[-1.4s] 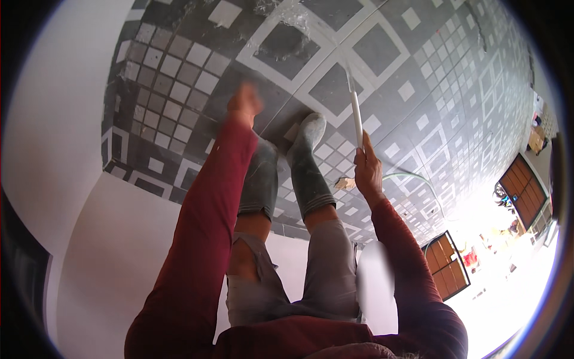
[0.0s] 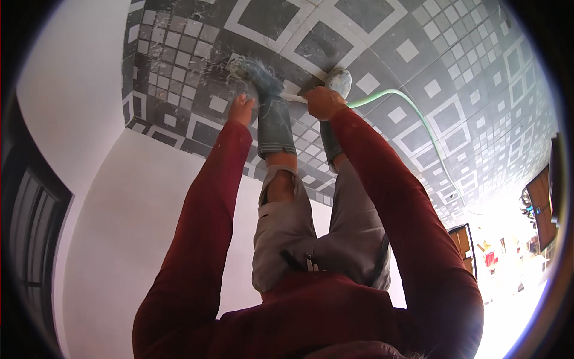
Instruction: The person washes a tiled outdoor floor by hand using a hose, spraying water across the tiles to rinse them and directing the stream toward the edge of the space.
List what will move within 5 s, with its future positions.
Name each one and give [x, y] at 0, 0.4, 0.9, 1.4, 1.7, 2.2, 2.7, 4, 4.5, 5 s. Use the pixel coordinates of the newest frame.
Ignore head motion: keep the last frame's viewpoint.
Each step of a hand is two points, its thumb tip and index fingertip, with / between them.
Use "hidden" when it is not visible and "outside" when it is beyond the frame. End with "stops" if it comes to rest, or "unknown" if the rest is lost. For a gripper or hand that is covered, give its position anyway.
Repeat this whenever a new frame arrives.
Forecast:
green garden hose with white pipe nozzle: [370, 99] [313, 78] [412, 147] [394, 128] [388, 133] [421, 96] [538, 152] hidden hidden hidden
left hand: [252, 98]/[246, 94] [292, 23]/[303, 26] [342, 81]/[359, 82] [380, 153]/[376, 152] [376, 148]/[377, 151] [412, 65]/[407, 64] [188, 175]/[191, 174] [216, 41]/[222, 45] unknown
right hand: [313, 103]/[308, 100] [314, 89]/[319, 82] [372, 69]/[381, 67] outside/[400, 1] outside/[410, 9] [408, 104]/[411, 85] [509, 136]/[515, 122] unknown

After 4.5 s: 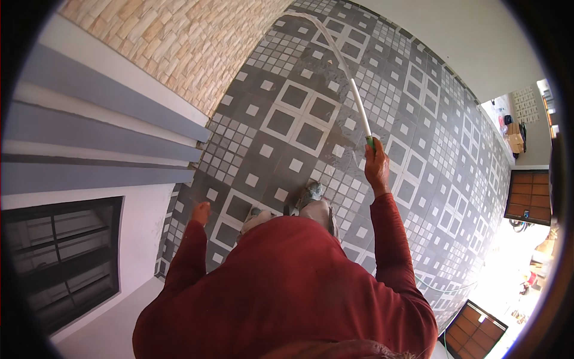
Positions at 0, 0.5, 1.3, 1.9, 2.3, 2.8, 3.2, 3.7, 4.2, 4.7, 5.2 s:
green garden hose with white pipe nozzle: [370, 140] [384, 96] [392, 45] [394, 35] [397, 34] [395, 42] [390, 43] [372, 54] [371, 58] [407, 114] [415, 127]
left hand: [208, 205]/[208, 204] [215, 197]/[214, 194] [244, 108]/[244, 111] [273, 151]/[272, 150] [267, 122]/[264, 127] [270, 141]/[269, 144] [274, 138]/[270, 143] [282, 143]/[279, 148] [286, 141]/[282, 147] [281, 138]/[276, 141] [273, 128]/[269, 129]
right hand: [369, 147]/[372, 139] [384, 101]/[386, 96] [393, 49]/[395, 47] [394, 37]/[395, 36] [397, 36]/[398, 35] [396, 44]/[396, 41] [391, 44]/[390, 41] [376, 55]/[371, 53] [373, 58]/[370, 59] [364, 88]/[365, 94] [367, 89]/[366, 95]

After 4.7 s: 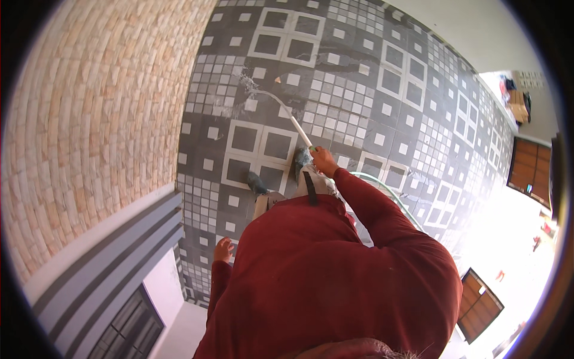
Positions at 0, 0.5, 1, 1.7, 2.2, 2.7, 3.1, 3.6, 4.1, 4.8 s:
green garden hose with white pipe nozzle: [368, 177] [380, 186] [392, 189] [397, 189] [355, 82] [368, 161] [329, 163] [303, 172] [294, 199] [285, 171]
left hand: [230, 241]/[229, 236] [221, 234]/[219, 229] [223, 225]/[223, 222] [221, 198]/[222, 196] [219, 209]/[220, 209] [241, 244]/[240, 242] [265, 269]/[265, 267] [286, 273]/[287, 270] [300, 243]/[299, 242] [297, 163]/[295, 172]
right hand: [310, 151]/[313, 155] [317, 143]/[319, 146] [324, 127]/[323, 129] [345, 113]/[348, 114] [354, 86]/[354, 90] [313, 103]/[314, 102] [283, 151]/[287, 150] [270, 167]/[270, 163] [260, 190]/[258, 186] [248, 182]/[253, 181]

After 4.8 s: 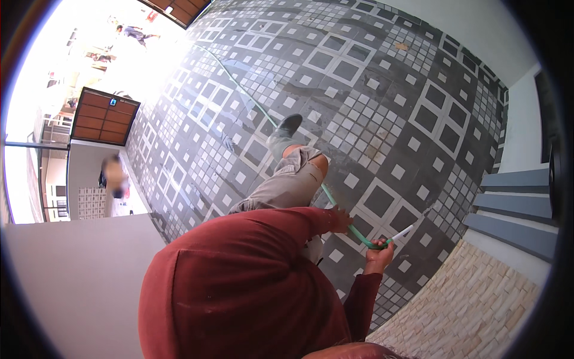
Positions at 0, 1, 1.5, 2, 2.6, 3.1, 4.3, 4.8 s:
green garden hose with white pipe nozzle: [357, 233] [285, 273] [280, 305] [307, 301] [350, 275] [392, 247] [469, 165] [481, 137]
left hand: [343, 234]/[349, 223] [253, 273]/[244, 266] [260, 304]/[252, 294] [280, 297]/[271, 287] [335, 271]/[326, 260] [374, 244]/[360, 237] [475, 162]/[459, 165] [484, 135]/[472, 139]
right hand: [394, 242]/[389, 241] [367, 225]/[359, 230] [326, 255]/[325, 263] [373, 259]/[368, 267] [410, 240]/[407, 250] [450, 197]/[446, 205] [468, 108]/[472, 114] [465, 82]/[470, 88]

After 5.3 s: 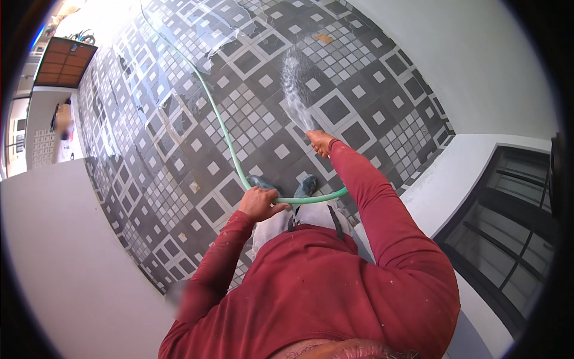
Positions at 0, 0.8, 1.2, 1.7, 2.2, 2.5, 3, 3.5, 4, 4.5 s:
green garden hose with white pipe nozzle: [305, 200] [299, 196] [302, 186] [286, 198] [229, 201] [217, 199] [239, 192] [216, 191] [198, 223] [202, 215]
left hand: [287, 207]/[271, 202] [278, 207]/[263, 205] [281, 198]/[266, 196] [275, 216]/[266, 214] [226, 224]/[224, 224] [214, 219]/[213, 220] [228, 209]/[232, 212] [221, 206]/[228, 206] [213, 234]/[220, 228] [206, 220]/[212, 216]
right hand: [309, 134]/[315, 142] [321, 118]/[326, 124] [328, 101]/[332, 107] [255, 123]/[260, 125] [182, 157]/[184, 158] [172, 161]/[174, 161] [209, 185]/[209, 183] [179, 199]/[179, 197] [165, 234]/[167, 232] [197, 246]/[201, 242]

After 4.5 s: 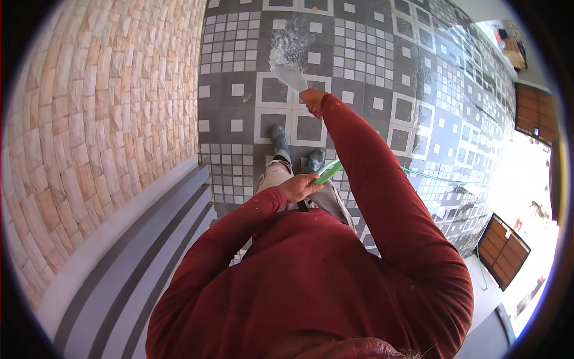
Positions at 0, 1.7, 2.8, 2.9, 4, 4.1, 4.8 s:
green garden hose with white pipe nozzle: [329, 172] [334, 97] [357, 110] [363, 128] [338, 191] [336, 191] [352, 205]
left hand: [322, 187]/[319, 186] [333, 115]/[329, 121] [341, 89]/[339, 87] [353, 109]/[350, 104] [346, 189]/[346, 176] [343, 189]/[343, 176] [349, 194]/[351, 180]
right hand: [304, 97]/[304, 107] [363, 40]/[357, 43] [415, 135]/[412, 136] [418, 151]/[415, 154] [376, 213]/[372, 214] [377, 209]/[373, 210] [404, 231]/[399, 231]

